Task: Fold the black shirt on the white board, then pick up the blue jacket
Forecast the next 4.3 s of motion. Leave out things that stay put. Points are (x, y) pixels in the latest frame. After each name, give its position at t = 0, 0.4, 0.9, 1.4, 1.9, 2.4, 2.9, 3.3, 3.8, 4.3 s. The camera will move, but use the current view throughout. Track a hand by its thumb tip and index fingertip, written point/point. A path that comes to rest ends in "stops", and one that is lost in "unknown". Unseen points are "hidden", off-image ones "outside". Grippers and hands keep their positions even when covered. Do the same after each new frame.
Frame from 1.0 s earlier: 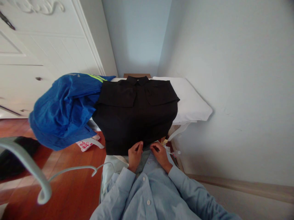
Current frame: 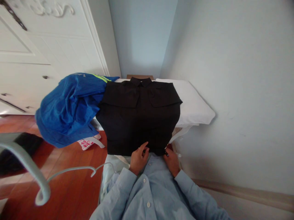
black collared shirt: (140, 117) (140, 119) (141, 120) (141, 119) (140, 119) (140, 118) (139, 119) (142, 125) (141, 132) (147, 120)
left hand: (148, 149)/(148, 143) (123, 142)/(115, 137) (117, 145)/(110, 142) (112, 145)/(110, 145) (110, 146)/(104, 147) (112, 145)/(108, 146) (113, 148)/(112, 146) (105, 148)/(107, 148) (86, 150)/(86, 144) (93, 120)/(80, 109)
right hand: (164, 154)/(163, 154) (171, 158)/(171, 158) (173, 155)/(171, 152) (172, 147)/(173, 146) (179, 145)/(180, 142) unknown

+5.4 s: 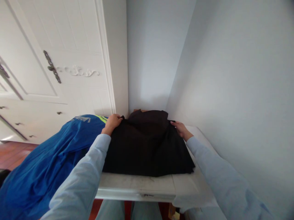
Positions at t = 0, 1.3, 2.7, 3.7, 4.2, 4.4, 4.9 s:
left hand: (122, 119)/(122, 120) (133, 138)/(130, 130) (131, 138)/(129, 130) (131, 139)/(129, 131) (133, 141)/(129, 132) stops
right hand: (169, 122)/(171, 123) (159, 141)/(157, 132) (196, 174)/(193, 155) (169, 141)/(171, 134) (166, 137)/(170, 134) (147, 135)/(149, 127) (158, 138)/(158, 131)

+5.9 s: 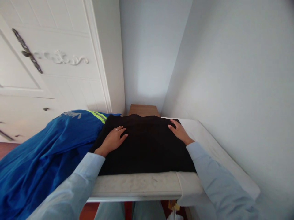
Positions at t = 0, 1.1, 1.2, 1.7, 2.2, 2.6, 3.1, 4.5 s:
right hand: (169, 125)/(169, 120) (166, 128)/(167, 129) (165, 129)/(167, 130) (164, 130)/(167, 131) (164, 130)/(163, 130) (164, 131)/(163, 131) (166, 130)/(165, 131) (167, 131)/(165, 131)

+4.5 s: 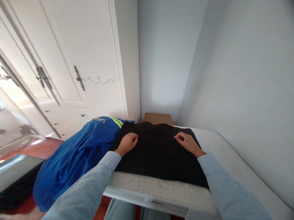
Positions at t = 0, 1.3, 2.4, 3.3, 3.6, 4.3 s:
black collared shirt: (158, 153) (158, 153) (157, 151) (160, 147) (160, 151) (160, 155)
left hand: (137, 137)/(138, 139) (105, 179)/(109, 170) (114, 152)/(120, 145) (113, 150)/(117, 141) (113, 154)/(116, 145) (119, 146)/(116, 143)
right hand: (177, 139)/(176, 139) (176, 138)/(177, 139) (163, 146)/(163, 144) (200, 152)/(194, 146) (208, 145)/(194, 146) (183, 132)/(183, 130)

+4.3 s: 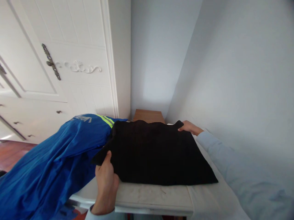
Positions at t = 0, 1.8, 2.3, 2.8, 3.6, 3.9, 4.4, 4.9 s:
black collared shirt: (154, 154) (258, 165) (225, 183) (214, 167) (216, 160) (217, 177) (213, 179) (219, 185)
left hand: (113, 152)/(108, 147) (188, 102)/(187, 101) (181, 121)/(182, 121) (185, 143)/(186, 143) (209, 162)/(204, 159) (216, 185)/(204, 183) (197, 194)/(194, 197) (209, 173)/(205, 164)
right hand: (179, 131)/(180, 129) outside outside outside (285, 200)/(266, 192) outside/(253, 219) outside outside

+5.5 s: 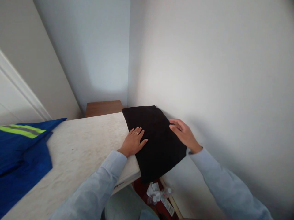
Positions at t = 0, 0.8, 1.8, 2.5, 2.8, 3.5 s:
left hand: (148, 140)/(147, 133) (146, 139)/(144, 131) (148, 141)/(145, 131) (147, 139)/(144, 130) (147, 139)/(144, 131) (143, 136)/(137, 127)
right hand: (169, 126)/(168, 121) (168, 118)/(168, 116) (140, 110)/(142, 107) (146, 109)/(149, 107) (147, 109)/(149, 107) (159, 124)/(161, 117)

